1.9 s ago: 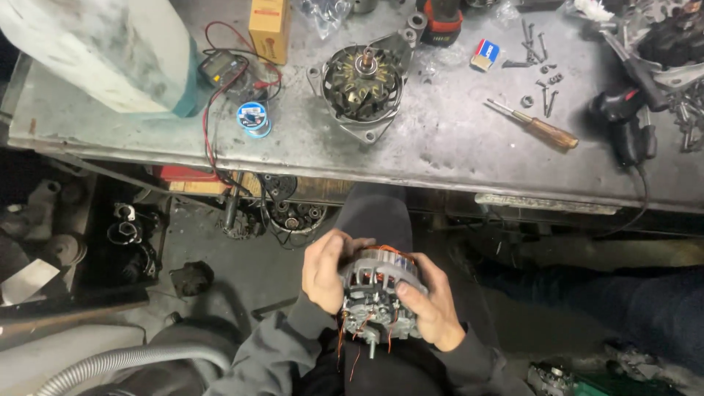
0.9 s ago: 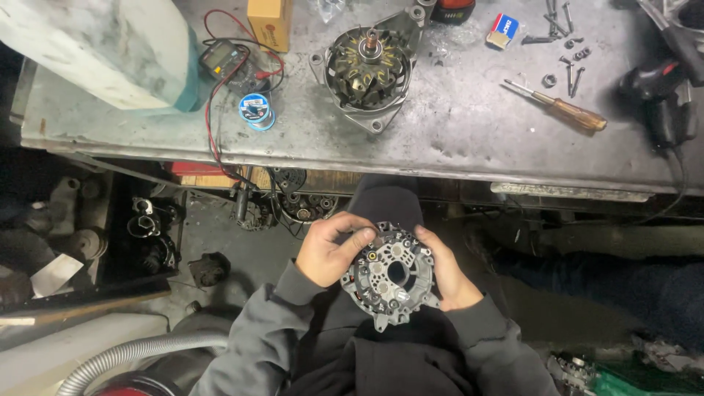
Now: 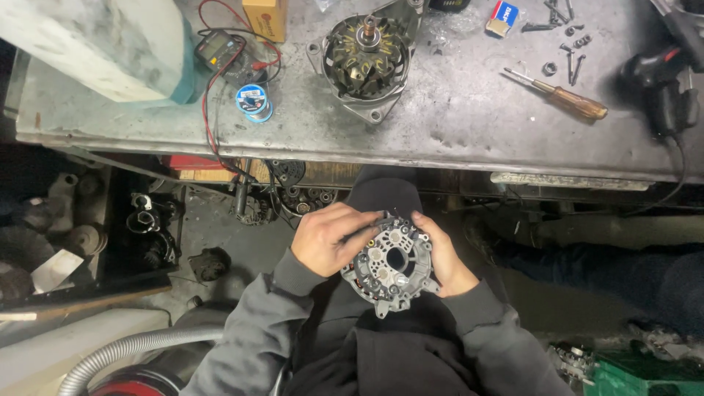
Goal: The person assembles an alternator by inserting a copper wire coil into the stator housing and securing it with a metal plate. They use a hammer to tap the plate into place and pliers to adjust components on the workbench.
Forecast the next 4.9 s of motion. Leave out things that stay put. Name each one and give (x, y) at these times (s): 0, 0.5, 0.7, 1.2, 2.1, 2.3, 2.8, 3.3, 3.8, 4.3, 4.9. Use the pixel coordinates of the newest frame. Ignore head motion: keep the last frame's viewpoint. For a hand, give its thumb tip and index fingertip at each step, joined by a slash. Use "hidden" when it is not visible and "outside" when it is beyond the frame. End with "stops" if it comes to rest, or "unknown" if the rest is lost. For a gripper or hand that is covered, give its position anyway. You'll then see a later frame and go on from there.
silver alternator rear housing with stator and rectifier plate: (389, 262) (394, 257) (396, 254) (398, 250) stops
left hand: (375, 234)/(377, 216) (376, 259)/(378, 245) (375, 273)/(383, 263) (386, 268)/(392, 261) (390, 279)/(398, 265) (397, 279)/(402, 273) (403, 272)/(405, 270) (380, 261)/(385, 246) (373, 275)/(366, 263) (370, 270)/(377, 256) (366, 261)/(361, 249)

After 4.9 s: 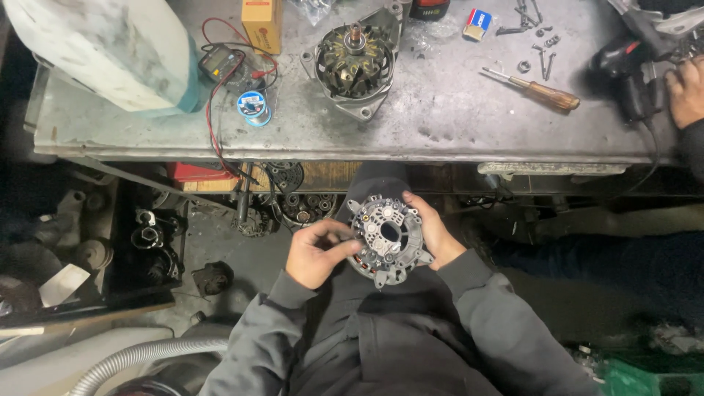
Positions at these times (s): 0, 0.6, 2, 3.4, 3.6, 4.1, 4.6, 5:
silver alternator rear housing with stator and rectifier plate: (386, 236) (389, 236) (443, 124) (464, 109) (463, 108) (456, 108) stops
wooden-handled socket driver: (531, 88) (531, 88) (531, 88) (532, 134) (522, 145) (504, 128) (497, 131) (487, 129)
left hand: (358, 248)/(352, 238) (366, 245)/(363, 233) (419, 145)/(403, 134) (448, 153)/(438, 64) (464, 156)/(434, 82) (443, 118)/(439, 104) (420, 102)/(424, 93) (429, 103)/(433, 94)
right hand: (406, 192)/(378, 213) (409, 196)/(379, 214) (492, 119)/(491, 154) (532, 156)/(541, 144) (515, 163)/(525, 156) (476, 132)/(489, 131) stops

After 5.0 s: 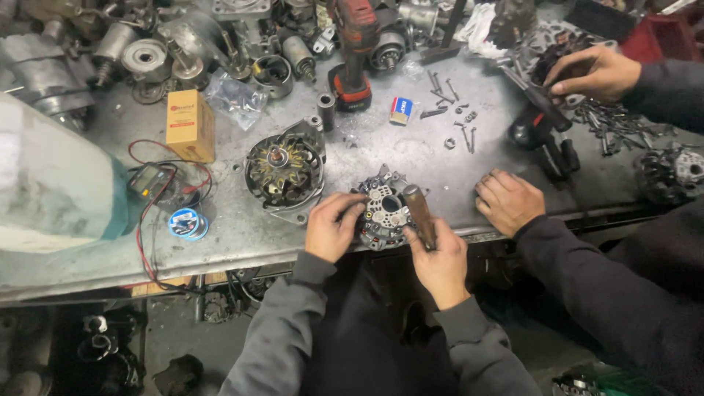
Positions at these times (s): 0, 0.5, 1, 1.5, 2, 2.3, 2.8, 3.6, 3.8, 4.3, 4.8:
silver alternator rear housing with stator and rectifier plate: (386, 210) (385, 211) (387, 212) (384, 210) (396, 206) (394, 204) (407, 204) (387, 167) (400, 200) (402, 186) (402, 186)
wooden-handled socket driver: (421, 222) (419, 222) (412, 222) (414, 218) (453, 214) (475, 300) (449, 224) (464, 173) (463, 200) (472, 239) (451, 290)
left hand: (362, 207)/(364, 198) (365, 206)/(356, 203) (365, 203)/(361, 198) (354, 199)/(350, 179) (362, 195)/(362, 186) (360, 189)/(359, 180) (369, 191)/(359, 174) (368, 174)/(339, 146) (381, 211)/(357, 188) (375, 239)/(364, 207) (395, 222)/(408, 191)
right hand: (407, 228)/(422, 219) (403, 228)/(418, 220) (402, 229)/(416, 215) (401, 227)/(418, 220) (438, 226)/(456, 221) (450, 305)/(467, 312) (411, 233)/(442, 213) (427, 197)/(444, 177) (430, 218)/(441, 205) (452, 247)/(458, 233) (672, 193)/(657, 188)

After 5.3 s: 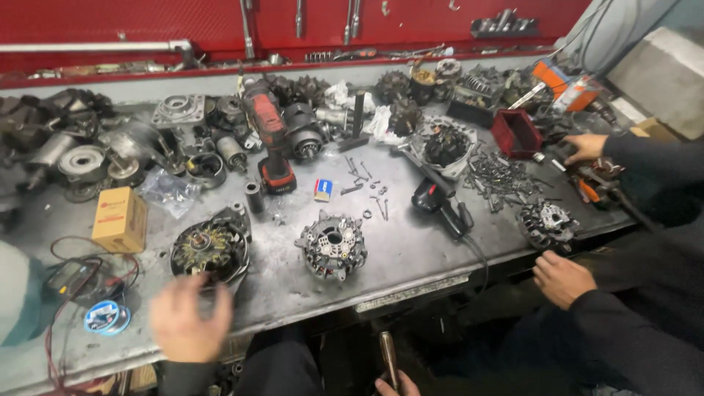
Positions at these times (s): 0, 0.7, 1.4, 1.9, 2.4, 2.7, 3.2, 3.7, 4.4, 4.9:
silver alternator rear housing with stator and rectifier plate: (333, 245) (333, 245) (333, 245) (333, 245) (333, 245) (334, 250) (314, 261) (303, 268) (308, 260) (306, 270)
wooden-handled socket driver: (391, 366) (378, 374) (371, 381) (377, 362) (383, 341) (388, 326) (367, 299) (384, 305) (367, 332) (368, 368)
alternator front housing with rotor and fan: (209, 253) (198, 262) (135, 245) (184, 254) (185, 250) (201, 258) stops
left hand: (226, 287)/(206, 275) (178, 290)/(187, 280) (133, 284)/(153, 264) (176, 291)/(178, 282) (234, 287)/(212, 281) (331, 286)/(318, 222) (325, 300)/(297, 260) (308, 298)/(277, 253) (311, 310)/(284, 240) (332, 289)/(322, 268)
right hand: (534, 279)/(528, 282) (368, 392)/(371, 386) outside/(365, 395) unknown

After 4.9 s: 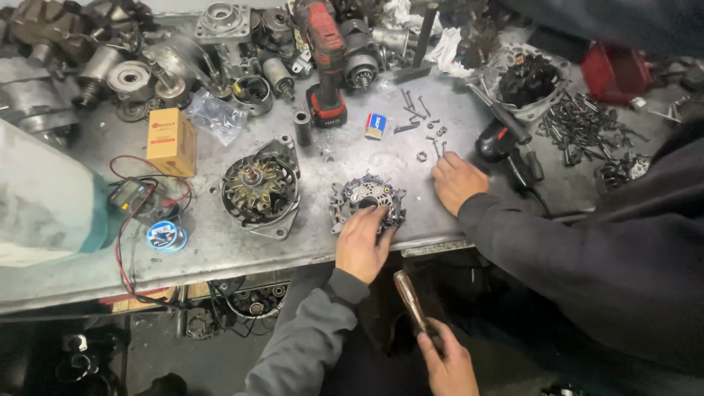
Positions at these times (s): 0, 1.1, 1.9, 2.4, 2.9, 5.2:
wooden-handled socket driver: (415, 308) (398, 319) (399, 320) (450, 264) (415, 177) (401, 186)
left hand: (393, 228)/(384, 206) (393, 224)/(390, 202) (356, 177)/(355, 169) (352, 173)/(351, 164) (353, 187)/(346, 171) (356, 201)/(361, 172)
right hand: (422, 334)/(428, 318) (408, 346)/(410, 333) (410, 346)/(411, 333) (448, 290)/(454, 277) (423, 199)/(434, 184) outside

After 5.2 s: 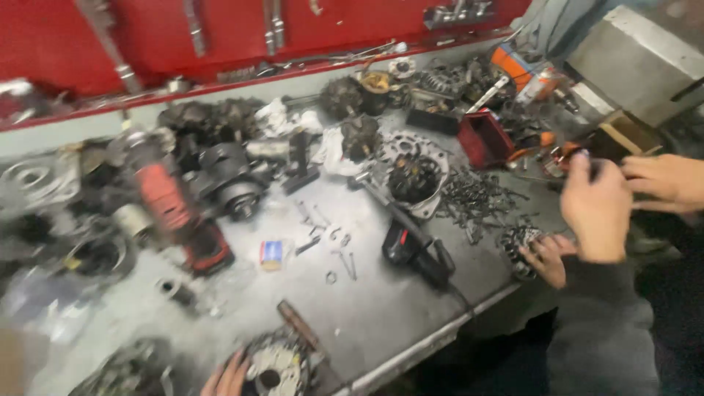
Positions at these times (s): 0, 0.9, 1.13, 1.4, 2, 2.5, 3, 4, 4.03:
silver alternator rear housing with stator and rectifier plate: (275, 369) outside outside outside outside stops
left hand: (254, 381)/(252, 345) outside outside outside outside outside outside outside outside
right hand: (574, 160)/(583, 166) outside outside outside outside outside outside outside outside

